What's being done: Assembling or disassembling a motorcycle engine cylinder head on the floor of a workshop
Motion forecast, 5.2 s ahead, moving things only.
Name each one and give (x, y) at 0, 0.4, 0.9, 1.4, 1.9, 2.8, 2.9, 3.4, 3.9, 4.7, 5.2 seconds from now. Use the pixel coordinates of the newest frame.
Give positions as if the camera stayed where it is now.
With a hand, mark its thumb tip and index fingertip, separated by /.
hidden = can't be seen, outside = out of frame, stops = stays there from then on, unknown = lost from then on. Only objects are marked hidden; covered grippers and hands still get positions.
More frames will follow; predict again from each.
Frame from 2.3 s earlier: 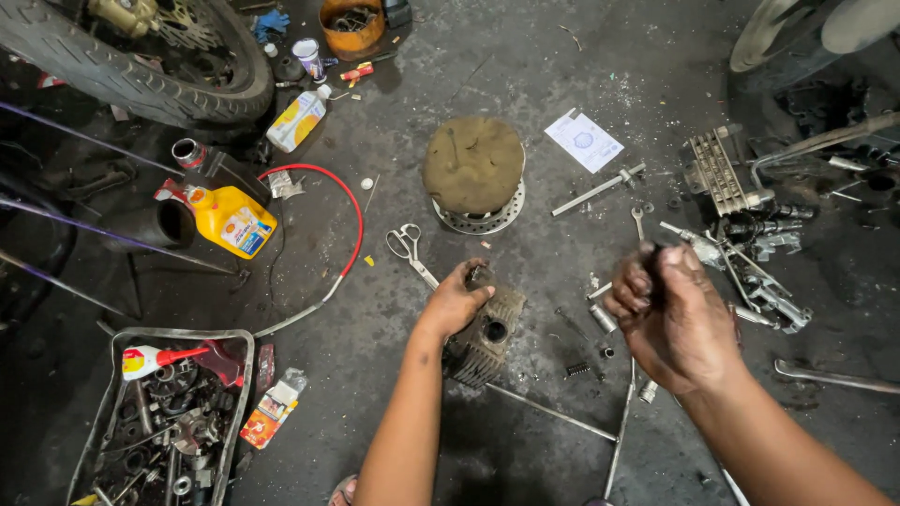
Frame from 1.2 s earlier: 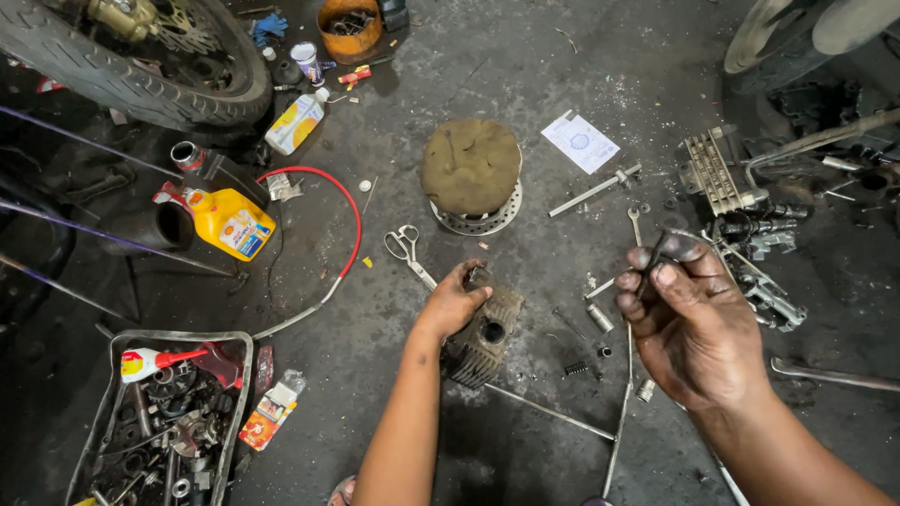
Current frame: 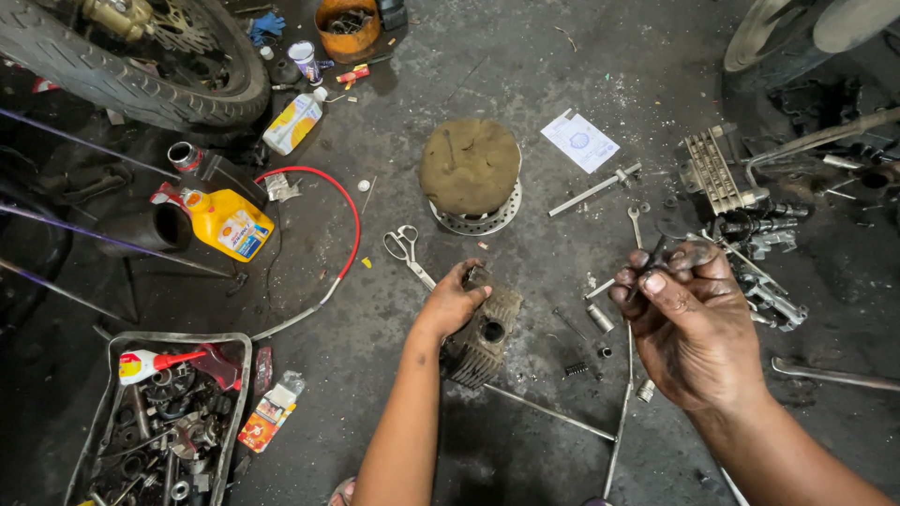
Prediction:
finned engine cylinder head: (482, 335) (482, 335) (481, 334) (482, 335) (482, 335) (481, 335) (481, 335) (475, 332) (472, 338) (502, 351) (517, 348)
dark engine valve: (648, 267) (646, 267) (668, 273) (674, 275) (669, 263) (627, 287) (627, 287) (559, 323) (562, 320) hidden hidden
left hand: (487, 288)/(482, 264) (486, 287)/(481, 264) (488, 287)/(483, 263) (487, 288)/(480, 263) (487, 288)/(482, 263) (487, 288)/(483, 263) (487, 288)/(482, 263) (482, 288)/(469, 262) (467, 299)/(451, 268) (487, 308)/(479, 296) (511, 302)/(506, 285)
right hand: (646, 285)/(676, 265) (643, 281)/(665, 254) (668, 284)/(678, 292) (689, 267)/(683, 291) (674, 279)/(648, 252) (631, 299)/(635, 282) (630, 298)/(633, 282) (556, 340)/(563, 341) (495, 322)/(494, 332) (491, 316)/(515, 285) (515, 299)/(525, 276)

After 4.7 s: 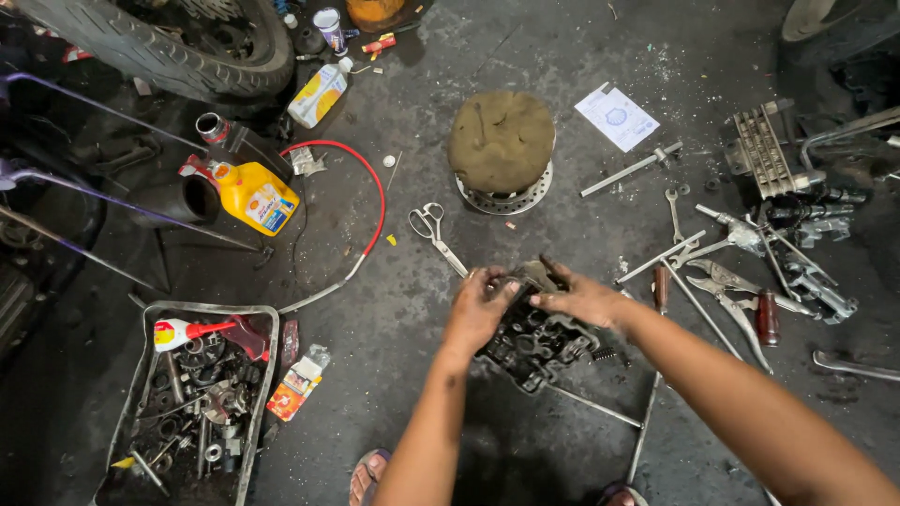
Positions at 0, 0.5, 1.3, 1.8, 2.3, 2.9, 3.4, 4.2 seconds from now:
finned engine cylinder head: (532, 332) (546, 330) (538, 332) (532, 325) (518, 313) (515, 314) (516, 319) (522, 316)
left hand: (517, 288)/(509, 275) (543, 283)/(536, 265) (529, 295)/(519, 266) (518, 282)/(504, 261) (493, 263)/(482, 252) (492, 265)/(484, 253) (493, 273)/(484, 256) (501, 270)/(487, 256)
right hand: (523, 297)/(546, 265) (546, 279)/(556, 257) (542, 248)/(555, 256) (588, 272)/(590, 292) (576, 276)/(573, 295) stops

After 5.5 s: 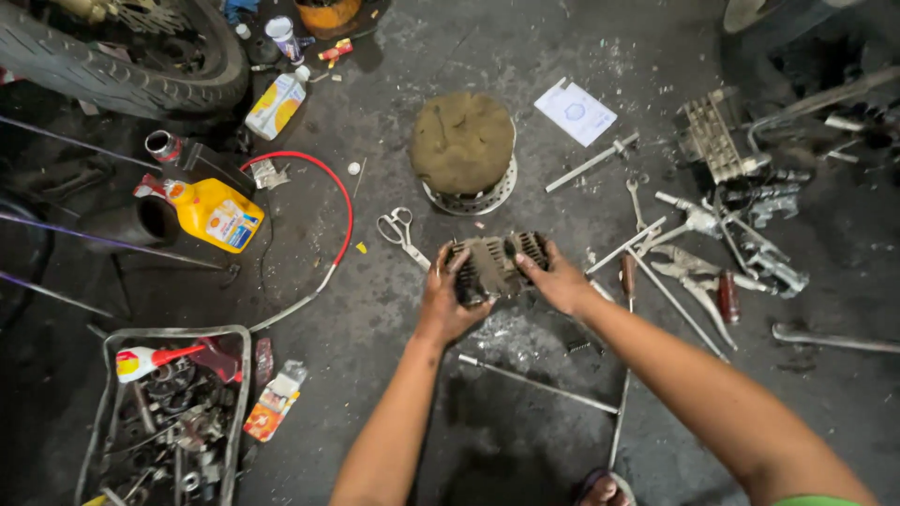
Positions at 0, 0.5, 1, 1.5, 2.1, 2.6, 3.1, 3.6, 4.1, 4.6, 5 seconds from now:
finned engine cylinder head: (495, 268) (479, 286) (500, 326) (510, 343) (509, 344) (507, 344) (513, 321) (483, 271) (464, 268) (449, 283) (437, 282)
left hand: (491, 305)/(467, 246) (407, 280)/(412, 263) (448, 293)/(448, 294) (475, 318)/(464, 299) (487, 282)/(486, 284) (485, 282)/(487, 298) (493, 260)/(481, 267) (427, 218)/(417, 237) (403, 225)/(416, 248) (385, 250)/(398, 258) (353, 276)/(348, 266)
right hand: (508, 253)/(533, 241) (497, 276)/(522, 242) (524, 375)/(541, 306) (540, 393)/(562, 324) (547, 405)/(542, 400) (537, 394)/(538, 396) (539, 364)/(540, 370) (533, 297)/(538, 301) (523, 286)/(531, 289) (512, 295)/(523, 294) (496, 292)/(503, 288)

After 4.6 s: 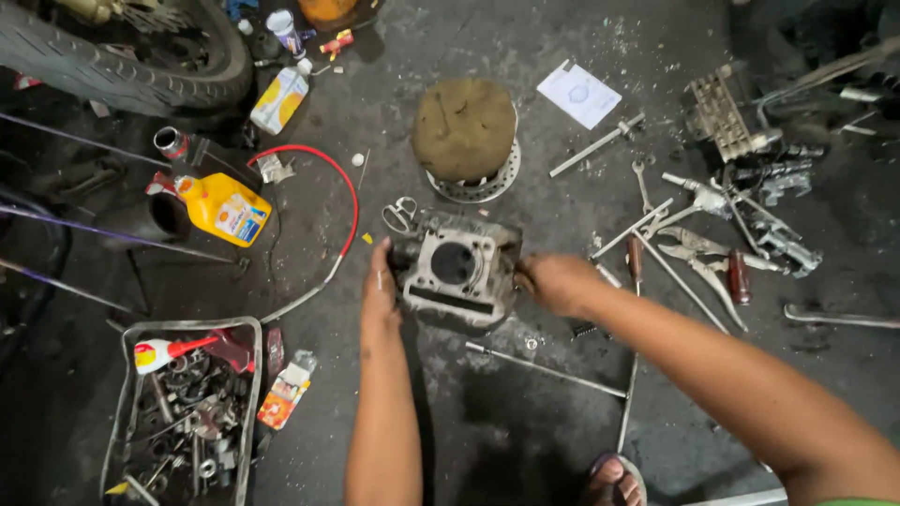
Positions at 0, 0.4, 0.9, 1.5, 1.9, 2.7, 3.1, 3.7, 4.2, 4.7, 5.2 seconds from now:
finned engine cylinder head: (456, 271) (445, 271) (447, 296) (446, 300) (444, 304) (448, 305) (437, 311) stops
left hand: (391, 239)/(405, 247) (360, 267)/(356, 257) (372, 285)/(391, 272) (402, 250)/(384, 254) (392, 253)/(392, 260) (409, 294)/(398, 289) (396, 302)/(391, 315) (436, 317)/(374, 282) stops
right hand: (519, 282)/(531, 281) (504, 280)/(511, 276) (505, 297)/(508, 298) (490, 253)/(505, 282) (498, 245)/(511, 288) (471, 312)/(489, 298) (477, 309)/(487, 287) (522, 298)/(521, 290) (549, 307)/(552, 299) (509, 286)/(510, 279) (508, 280)/(507, 275)

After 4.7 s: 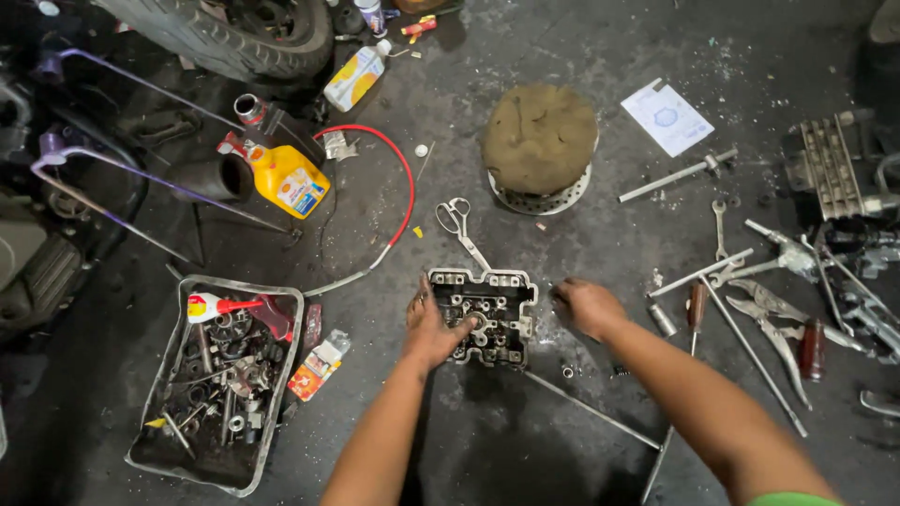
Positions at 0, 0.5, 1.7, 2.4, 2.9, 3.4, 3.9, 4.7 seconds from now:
black coiled valve spring: (620, 367) hidden (636, 342) (640, 329) (645, 335) (642, 337) (636, 340) (639, 343)
left hand: (481, 326)/(422, 276) (477, 322)/(422, 276) (630, 355)/(630, 345) (622, 333)/(627, 324) (633, 338)/(637, 325) (628, 330)/(636, 330) (630, 325)/(633, 357) (633, 334)/(634, 361)
right hand: (555, 304)/(557, 297) (555, 297)/(554, 292) (690, 365)/(697, 357) (661, 341)/(666, 334) (648, 337)/(652, 326) (651, 340)/(653, 328) (648, 352)/(649, 343) (648, 351)/(650, 343)

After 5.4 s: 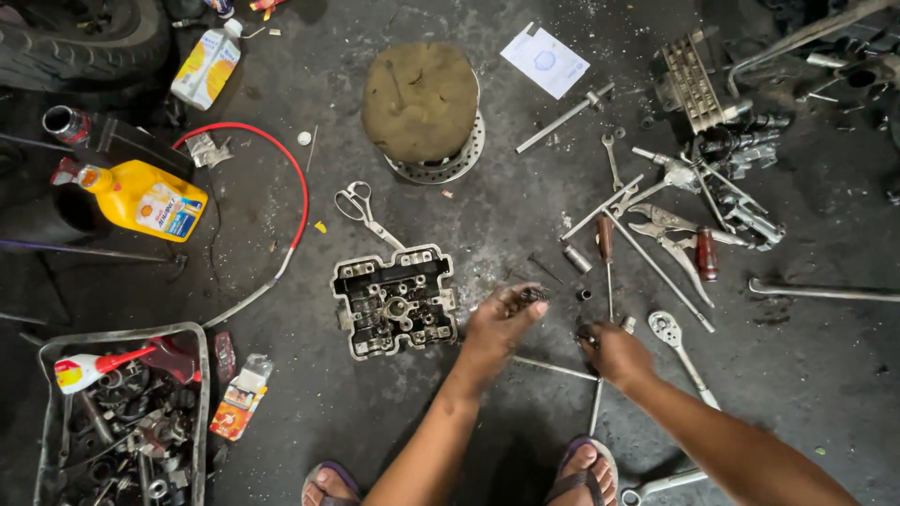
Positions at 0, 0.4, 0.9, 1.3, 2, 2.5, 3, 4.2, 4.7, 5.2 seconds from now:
black coiled valve spring: (527, 297) (540, 297) (554, 297) (565, 293) (559, 295) (565, 295) (559, 302) (553, 314) (566, 302) (558, 308)
left hand: (545, 306)/(540, 288) (556, 317)/(547, 279) (560, 314)/(551, 288) (550, 309)/(553, 288) (563, 313)/(559, 288) (555, 308)/(557, 288) (539, 303)/(555, 319) (541, 303)/(553, 343) (557, 313)/(564, 328) (542, 296)/(559, 333)
right hand: (582, 344)/(586, 339) (572, 350)/(577, 335) (589, 298)/(588, 287) (584, 306)/(589, 300) (579, 301)/(580, 287) (583, 306)/(583, 293) (580, 319)/(578, 293) (574, 320)/(567, 309) (577, 313)/(569, 300) (571, 310)/(567, 297)

